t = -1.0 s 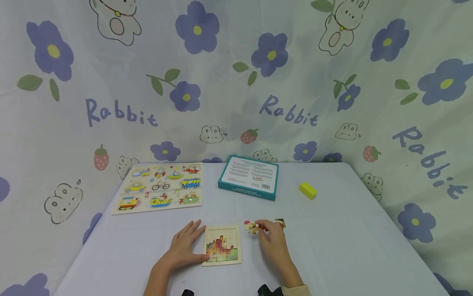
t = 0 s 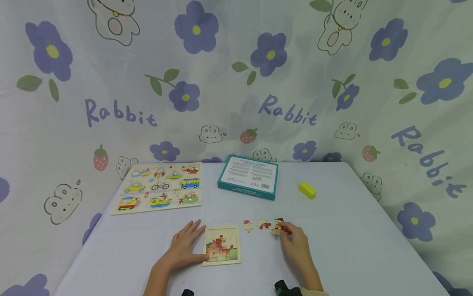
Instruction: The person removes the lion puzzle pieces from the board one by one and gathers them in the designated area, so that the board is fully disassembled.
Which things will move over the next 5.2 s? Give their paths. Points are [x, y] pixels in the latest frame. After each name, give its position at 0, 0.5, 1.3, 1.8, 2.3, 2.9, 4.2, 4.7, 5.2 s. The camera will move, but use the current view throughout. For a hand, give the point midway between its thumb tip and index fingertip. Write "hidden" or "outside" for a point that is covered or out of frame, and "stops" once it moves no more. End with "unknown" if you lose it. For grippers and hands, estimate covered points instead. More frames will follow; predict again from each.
cream and red lion puzzle piece: [280, 230] [283, 237] [284, 240] stops
right hand: [277, 231] [282, 236] [284, 239] [285, 236] [277, 234] [260, 238] [219, 246] [215, 245] [215, 246]

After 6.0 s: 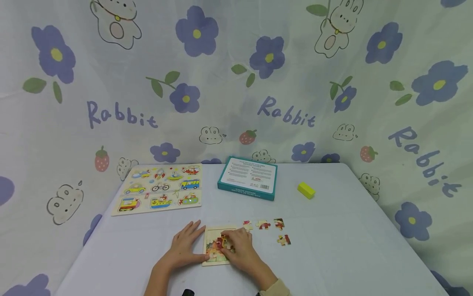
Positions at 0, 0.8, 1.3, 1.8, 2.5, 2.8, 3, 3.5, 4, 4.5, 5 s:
red lion face puzzle piece: [222, 243] [223, 241] [233, 237] [250, 231] [268, 236] [267, 237] stops
right hand: [215, 245] [216, 244] [225, 238] [244, 231] [262, 236] [262, 238] [263, 238] [266, 236] [266, 237] [262, 237] [249, 241]

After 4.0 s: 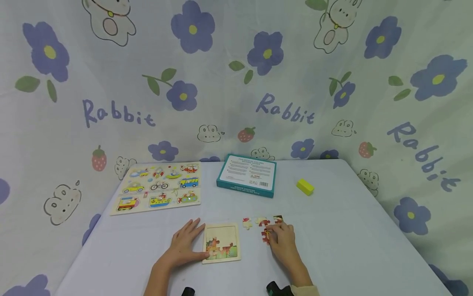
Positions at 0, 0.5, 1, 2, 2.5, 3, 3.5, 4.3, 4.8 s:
right hand: [265, 235] [262, 235] [248, 239] [217, 253] [207, 248] [205, 248] [205, 249] [208, 245] [212, 238]

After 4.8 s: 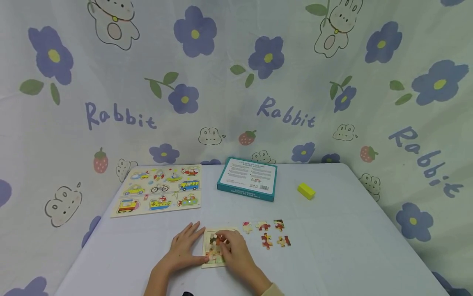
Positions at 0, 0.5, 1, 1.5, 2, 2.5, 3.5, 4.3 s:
green and orange lion puzzle piece: [217, 239] [228, 236] [245, 232] [250, 238] [250, 244] stops
right hand: [212, 242] [226, 238] [241, 235] [247, 238] [247, 243] [243, 246] [235, 249] [232, 253]

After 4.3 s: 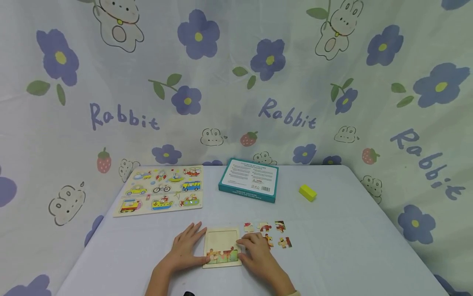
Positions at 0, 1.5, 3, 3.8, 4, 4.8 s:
green grass corner puzzle piece: [233, 257] [231, 258] [234, 257] [234, 257] [236, 257] [249, 251]
right hand: [233, 253] [223, 261] [223, 257] [228, 252] [229, 252] [242, 245]

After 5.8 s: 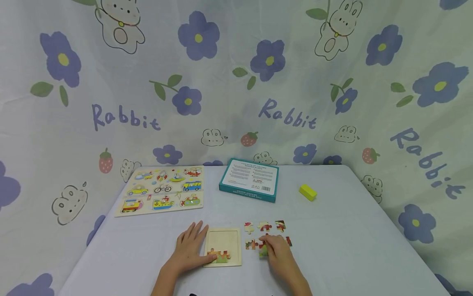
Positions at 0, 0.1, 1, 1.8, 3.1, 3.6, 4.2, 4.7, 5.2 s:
green grass corner puzzle piece: [264, 252] [265, 252] [279, 254] [289, 259] [288, 258] hidden hidden hidden [290, 259]
right hand: [258, 245] [259, 245] [274, 247] [284, 252] [282, 248] [273, 245] [266, 246] [259, 249] [245, 255]

